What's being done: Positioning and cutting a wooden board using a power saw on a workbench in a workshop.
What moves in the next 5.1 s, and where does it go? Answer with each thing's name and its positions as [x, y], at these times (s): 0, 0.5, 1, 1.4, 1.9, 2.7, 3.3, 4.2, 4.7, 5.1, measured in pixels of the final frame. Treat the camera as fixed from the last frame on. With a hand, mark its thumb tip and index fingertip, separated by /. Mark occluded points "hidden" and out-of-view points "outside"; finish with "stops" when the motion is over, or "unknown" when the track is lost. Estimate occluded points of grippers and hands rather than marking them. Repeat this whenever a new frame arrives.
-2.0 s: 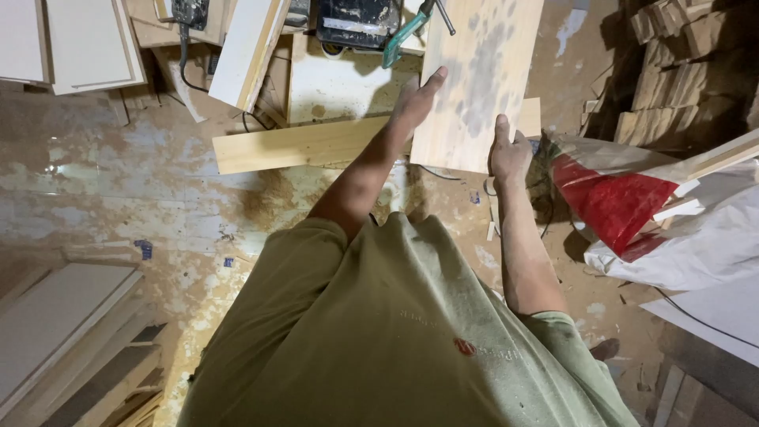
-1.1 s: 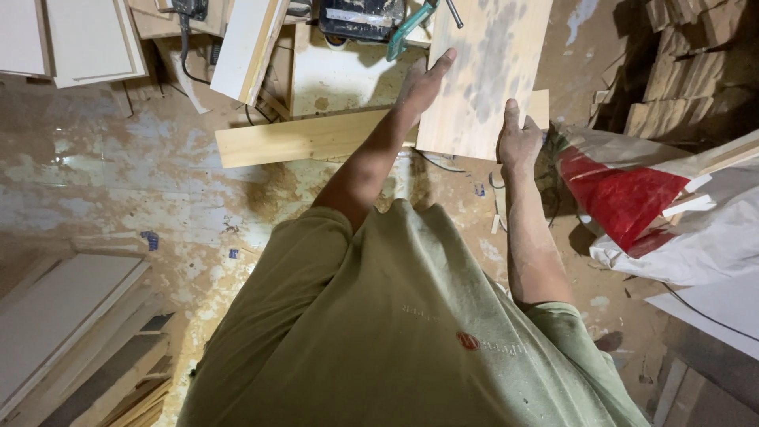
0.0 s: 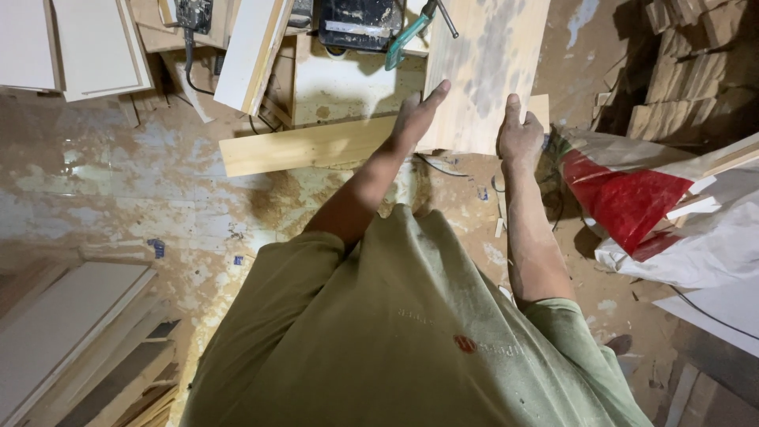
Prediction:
wide pine board with grey stains: [486, 69] [485, 61] [485, 59] [487, 54] [487, 59] [491, 46] [493, 14] [497, 4] [495, 32] [491, 33]
left hand: [452, 80]/[430, 96] [446, 90]/[437, 103] [448, 83]/[435, 97] [449, 78]/[434, 91] [450, 75]/[442, 83] [452, 56]/[430, 72] [455, 48]/[431, 67] outside outside outside
right hand: [518, 98]/[510, 128] [516, 88]/[511, 118] [522, 81]/[514, 112] [518, 79]/[512, 107] [520, 71]/[524, 108] [522, 56]/[531, 93] [512, 47]/[517, 68] [516, 27]/[539, 53] [524, 13]/[527, 40] [529, 3]/[532, 22]

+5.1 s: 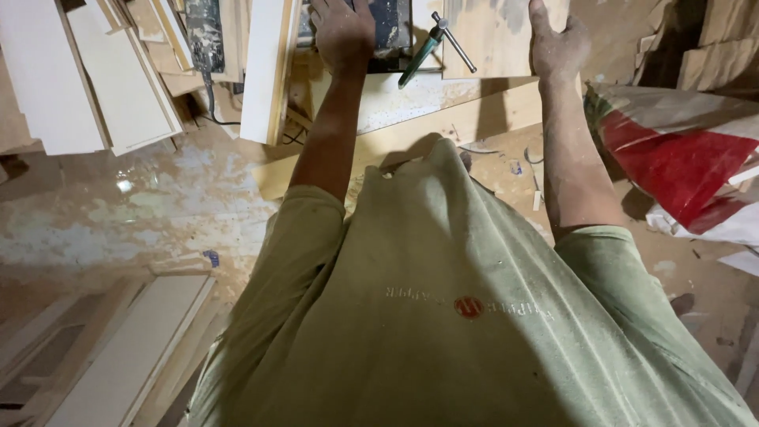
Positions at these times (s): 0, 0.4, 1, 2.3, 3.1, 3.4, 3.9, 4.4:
wide pine board with grey stains: [498, 36] [499, 26] [506, 1] outside outside outside outside outside
left hand: outside outside/[346, 10] outside outside outside outside outside outside
right hand: [537, 1]/[544, 15] outside/[558, 24] outside/[567, 5] outside outside outside outside outside

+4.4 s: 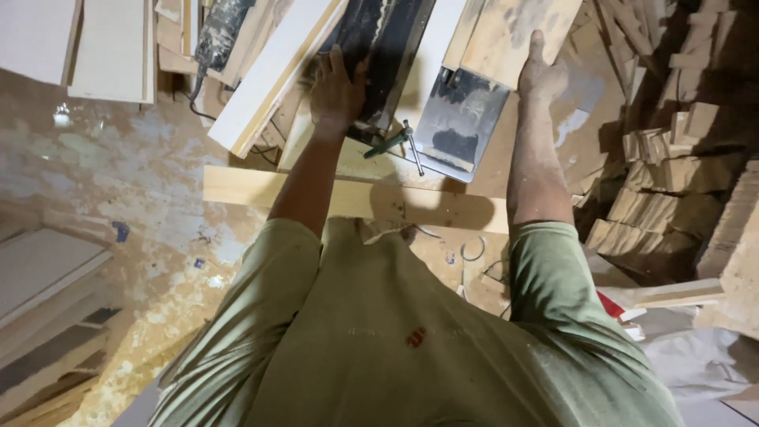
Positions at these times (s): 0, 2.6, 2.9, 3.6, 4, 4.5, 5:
wide pine board with grey stains: [519, 36] [494, 173] [483, 182] [447, 270] [412, 317] [386, 330] [383, 318]
long thin wooden strip: [463, 33] hidden [320, 4] [292, 129] stops
right hand: [539, 30]/[550, 56] [421, 352]/[432, 358] [415, 352]/[433, 349] [404, 395]/[413, 399] outside outside outside

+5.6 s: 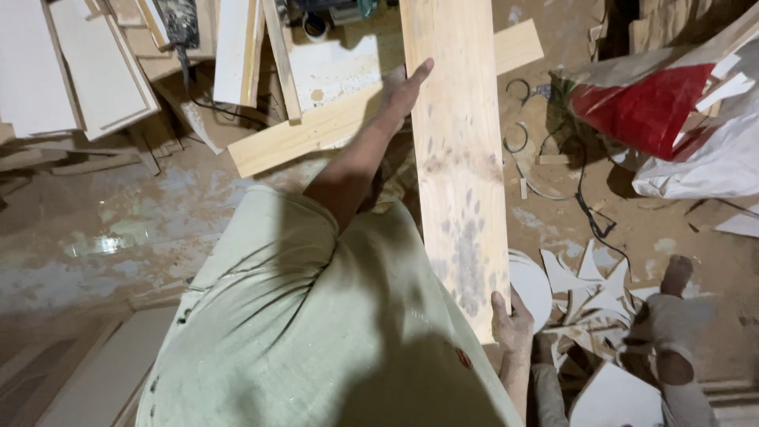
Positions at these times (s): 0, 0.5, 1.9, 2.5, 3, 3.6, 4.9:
wide pine board with grey stains: [458, 142] [455, 124] [453, 74] [451, 79] [448, 63] [451, 47] [441, 39]
left hand: [430, 61]/[421, 68] [425, 35]/[398, 48] [421, 27]/[402, 46] [414, 1]/[403, 27] outside/[401, 29] [421, 30]/[401, 55] [412, 4]/[399, 35]
right hand: [496, 292]/[503, 281] [496, 274]/[503, 264] [488, 222]/[498, 222] [487, 200]/[488, 209] [485, 181]/[489, 183] [481, 165]/[490, 169] [479, 108]/[491, 114]

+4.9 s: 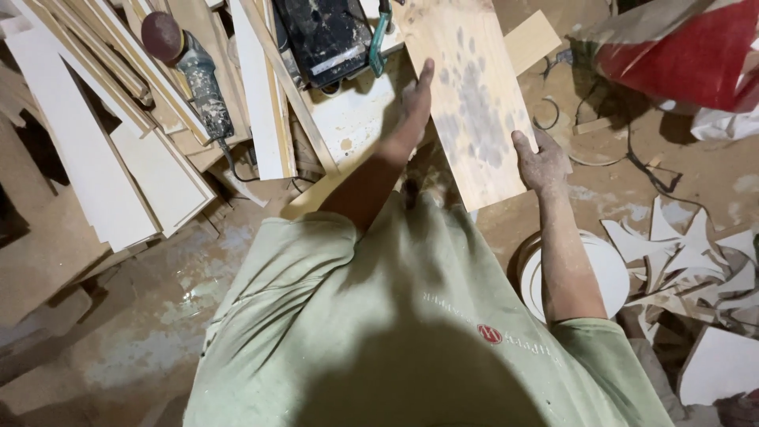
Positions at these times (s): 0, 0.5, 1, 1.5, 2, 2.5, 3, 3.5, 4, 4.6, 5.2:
wide pine board with grey stains: [463, 77] [442, 15] outside outside [443, 23] [443, 15] outside outside outside outside outside
left hand: [430, 63]/[419, 82] [431, 60]/[413, 85] [425, 38]/[408, 66] [440, 71]/[425, 94] [434, 69]/[425, 89] [434, 53]/[420, 75] [425, 23]/[417, 51] [437, 56]/[435, 80] [426, 33]/[424, 60] [409, 48]/[412, 62] [292, 51]/[299, 56]
right hand: [517, 132]/[527, 127] [505, 114]/[513, 113] [498, 93]/[507, 92] [490, 78]/[500, 79] [486, 53]/[495, 52] [484, 41]/[492, 40] [476, 22]/[487, 23] [471, 5]/[482, 11] outside outside outside

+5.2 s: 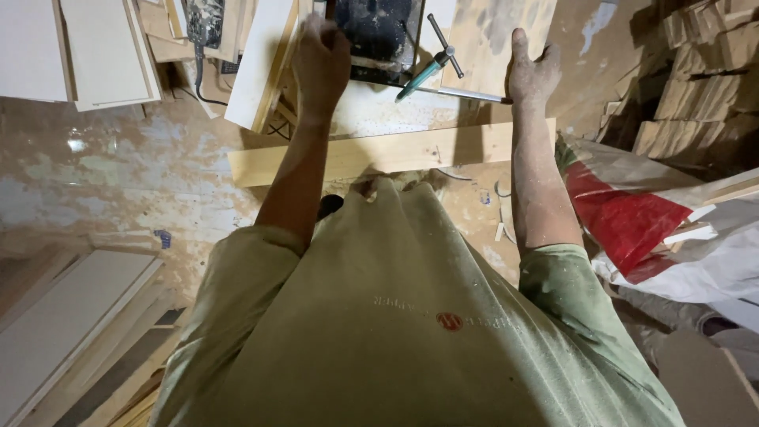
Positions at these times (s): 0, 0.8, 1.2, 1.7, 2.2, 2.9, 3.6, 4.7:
wide pine board with grey stains: [498, 43] [501, 10] outside outside outside outside outside outside
left hand: [336, 36]/[340, 47] [376, 13]/outside [373, 14]/outside [376, 13]/outside stops
right hand: [520, 31]/[536, 59] outside/[545, 24] outside/[549, 1] outside outside outside outside [548, 118]/[567, 120]

